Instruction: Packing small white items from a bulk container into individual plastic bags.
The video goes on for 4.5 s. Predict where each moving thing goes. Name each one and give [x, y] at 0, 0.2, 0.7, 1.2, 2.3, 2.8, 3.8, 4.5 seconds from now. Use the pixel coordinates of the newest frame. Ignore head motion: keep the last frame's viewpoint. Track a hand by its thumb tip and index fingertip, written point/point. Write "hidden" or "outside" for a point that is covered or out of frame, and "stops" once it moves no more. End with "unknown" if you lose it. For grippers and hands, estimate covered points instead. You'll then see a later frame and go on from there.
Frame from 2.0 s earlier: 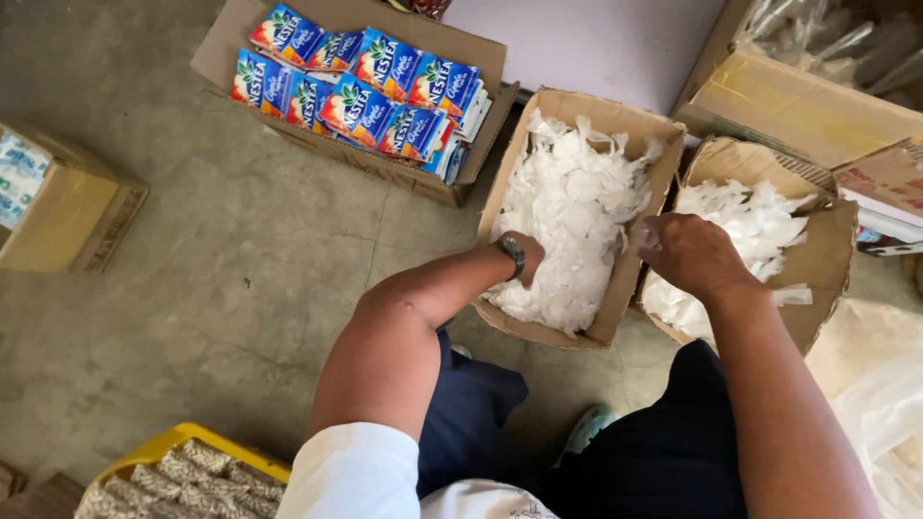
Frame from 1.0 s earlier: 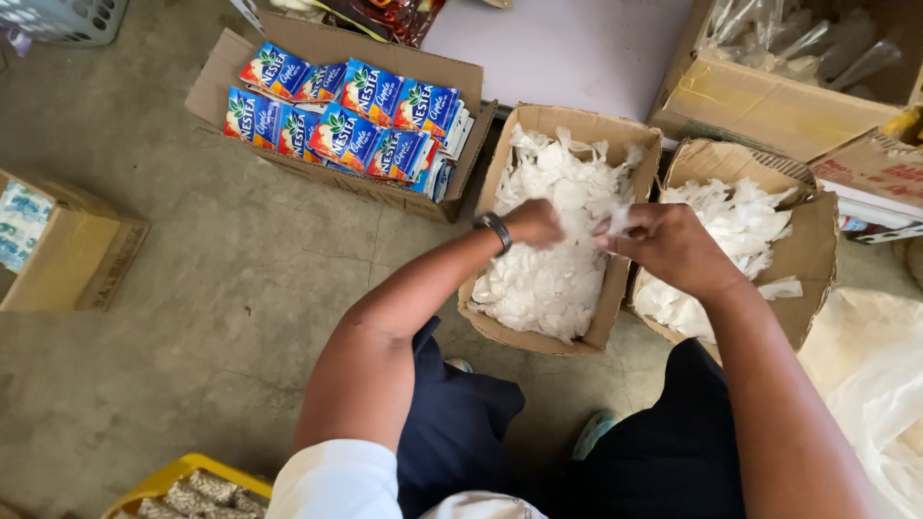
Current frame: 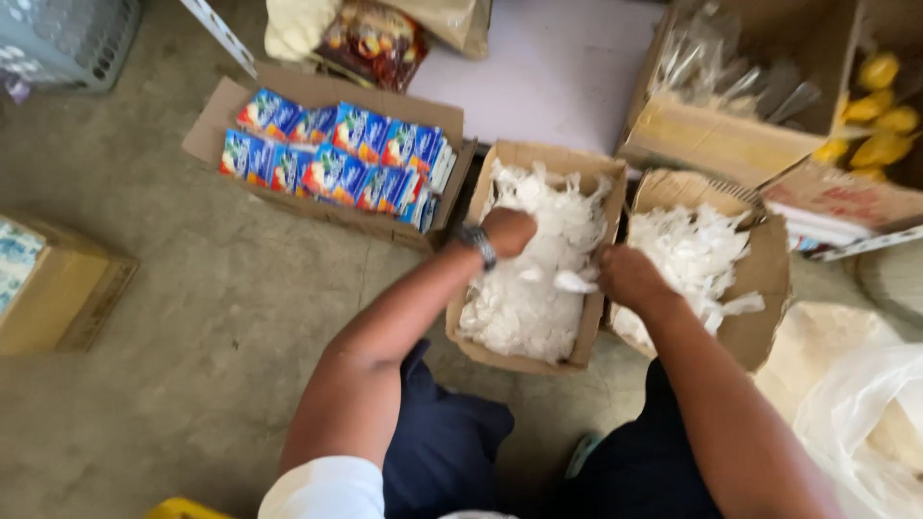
bunch of small white tied packets: [574, 281] [577, 276] [573, 259] [673, 248] hidden hidden hidden hidden
bunch of small white tied packets: hidden hidden hidden hidden hidden hidden [600, 230] [560, 287]
left hand: [518, 246]/[516, 248] [519, 237]/[519, 241] [584, 236]/[585, 235] [541, 231]/[544, 227] [513, 251]/[519, 229] [530, 274]/[526, 266] [549, 209]/[544, 222] [527, 224]/[539, 210]
right hand: [577, 273]/[585, 263] [577, 272]/[592, 260] [592, 248]/[596, 240] [681, 235]/[695, 224] [609, 263]/[609, 250] [608, 266]/[607, 252] [579, 250]/[596, 255] [561, 293]/[557, 288]

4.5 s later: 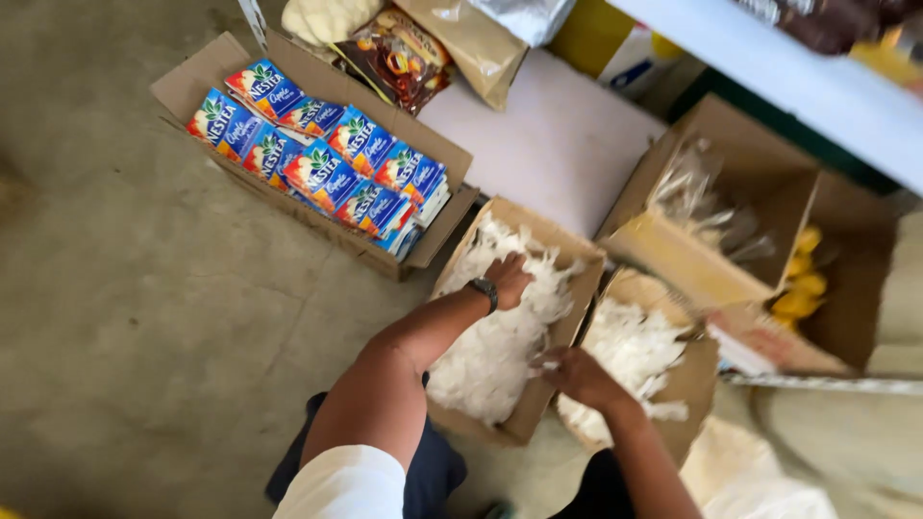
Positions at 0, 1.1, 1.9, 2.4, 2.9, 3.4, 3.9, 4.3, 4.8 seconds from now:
bunch of small white tied packets: [537, 368] [554, 342] [609, 346] [635, 335] hidden hidden hidden hidden hidden
bunch of small white tied packets: hidden hidden hidden hidden hidden hidden [564, 322] [550, 309] [538, 353]
left hand: [515, 292]/[529, 281] [553, 288]/[543, 288] [610, 333]/[621, 334] [533, 284]/[539, 286] [525, 293]/[543, 273] [536, 282]/[547, 276] [581, 292]/[589, 302] [542, 302]/[538, 295] [542, 285]/[540, 286]
right hand: [540, 377]/[535, 369] [551, 354]/[551, 349] [623, 355]/[635, 340] [684, 352]/[700, 344] [595, 346]/[599, 334] [552, 341]/[552, 329] [577, 311]/[591, 311] [571, 319]/[566, 314] [543, 363]/[556, 369]

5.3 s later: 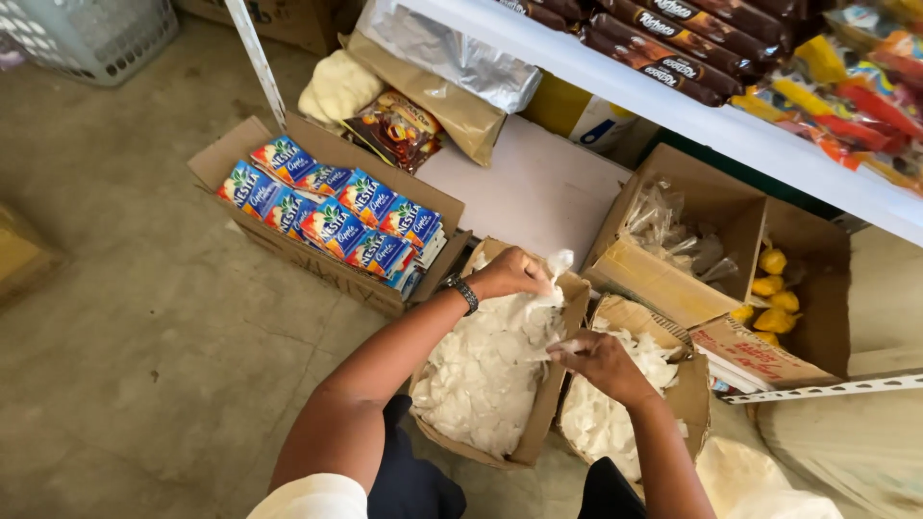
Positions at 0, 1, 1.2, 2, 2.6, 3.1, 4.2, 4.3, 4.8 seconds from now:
bunch of small white tied packets: [539, 355] [539, 357] [548, 357] [646, 360] hidden hidden hidden hidden hidden
bunch of small white tied packets: hidden hidden hidden hidden hidden [560, 332] [537, 370] stops
left hand: [545, 293]/[545, 288] [523, 348]/[520, 340] [533, 342]/[528, 336] [549, 323]/[554, 320] [514, 328]/[515, 330] [547, 344]/[540, 339] [513, 304]/[528, 285] [513, 302]/[527, 282] [524, 290]/[522, 281]
right hand: [555, 357]/[562, 359] [548, 367]/[555, 359] [550, 362]/[559, 354] [654, 353]/[673, 362] [632, 359]/[636, 348] [568, 368]/[577, 345] [548, 366]/[557, 359] stops

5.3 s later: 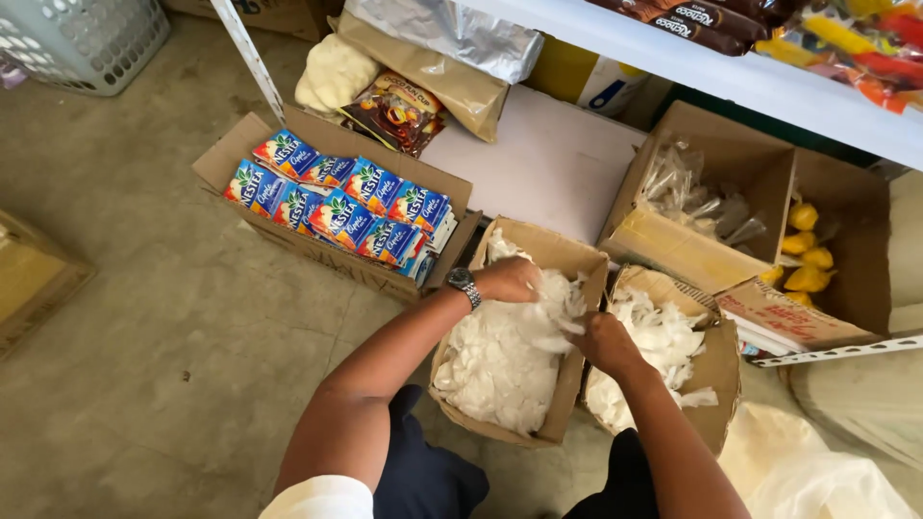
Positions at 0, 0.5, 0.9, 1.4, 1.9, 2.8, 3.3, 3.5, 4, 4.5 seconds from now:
bunch of small white tied packets: [555, 337] [572, 330] [645, 341] hidden hidden hidden hidden hidden hidden hidden
bunch of small white tied packets: hidden hidden hidden hidden hidden hidden [568, 318] [576, 316] [557, 340] [574, 321]
left hand: [543, 295]/[533, 293] [581, 317]/[589, 306] [572, 276]/[579, 269] [518, 263]/[526, 258] [503, 298]/[508, 296] [548, 343]/[551, 330] [576, 311]/[584, 308] [569, 288]/[566, 293] [526, 327]/[546, 324] [534, 305]/[521, 301]
right hand: [565, 332]/[576, 325] [583, 323]/[593, 313] [652, 332]/[674, 319] [625, 344]/[633, 337] [581, 349]/[584, 339] [582, 346]/[583, 338] [571, 328]/[584, 319] [583, 304]/[592, 311] [563, 340]/[572, 335] [575, 318]/[597, 330]

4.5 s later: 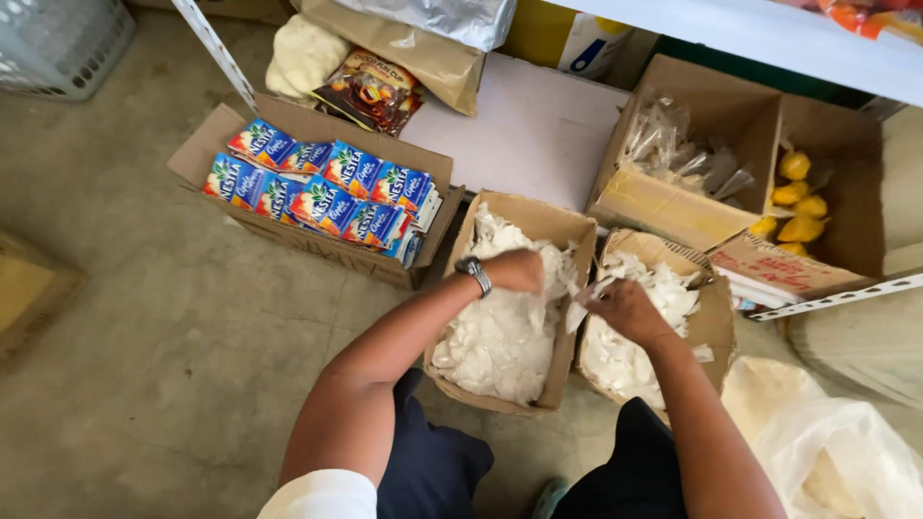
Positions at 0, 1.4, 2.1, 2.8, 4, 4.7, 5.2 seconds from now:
bunch of small white tied packets: [580, 307] [698, 317] hidden hidden hidden hidden hidden
left hand: [536, 290]/[522, 288] [564, 262]/[567, 260] [487, 272]/[486, 276] [509, 283]/[507, 283] [487, 277]/[485, 278] [523, 270]/[522, 268] [531, 283]/[532, 286]
right hand: [580, 304]/[605, 314] [710, 306]/[727, 302] [624, 303]/[630, 290] [585, 320]/[586, 300] [580, 307]/[574, 305] [571, 298]/[575, 294] [568, 309]/[572, 301]

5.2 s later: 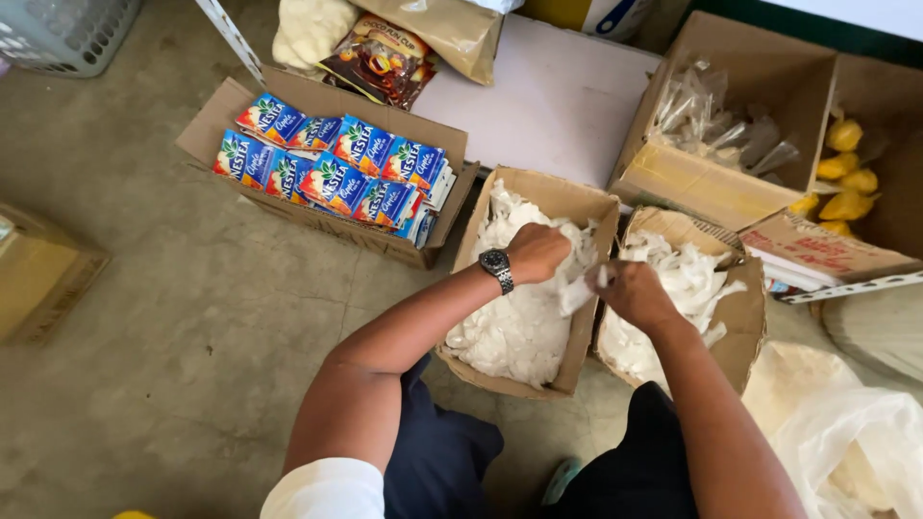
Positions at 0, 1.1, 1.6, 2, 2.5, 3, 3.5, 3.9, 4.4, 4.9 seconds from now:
bunch of small white tied packets: hidden hidden hidden [572, 290] [579, 267] [590, 308] [559, 315] [567, 315] [566, 298] [569, 281]
left hand: [549, 257]/[550, 260] [525, 258]/[529, 258] [499, 281]/[499, 283] [569, 285]/[564, 280] [574, 252]/[586, 253] [523, 246]/[520, 249] [558, 266]/[560, 259] [574, 246]/[567, 244] [559, 220]/[558, 215] [570, 251]/[575, 246]
right hand: [586, 285]/[591, 277] [659, 291]/[666, 290] [604, 305]/[610, 300] [586, 300]/[596, 262] [590, 289]/[594, 286] [601, 303]/[613, 295] [574, 326]/[577, 313] [581, 321]/[586, 310] [580, 300]/[584, 292] [581, 290]/[599, 270]

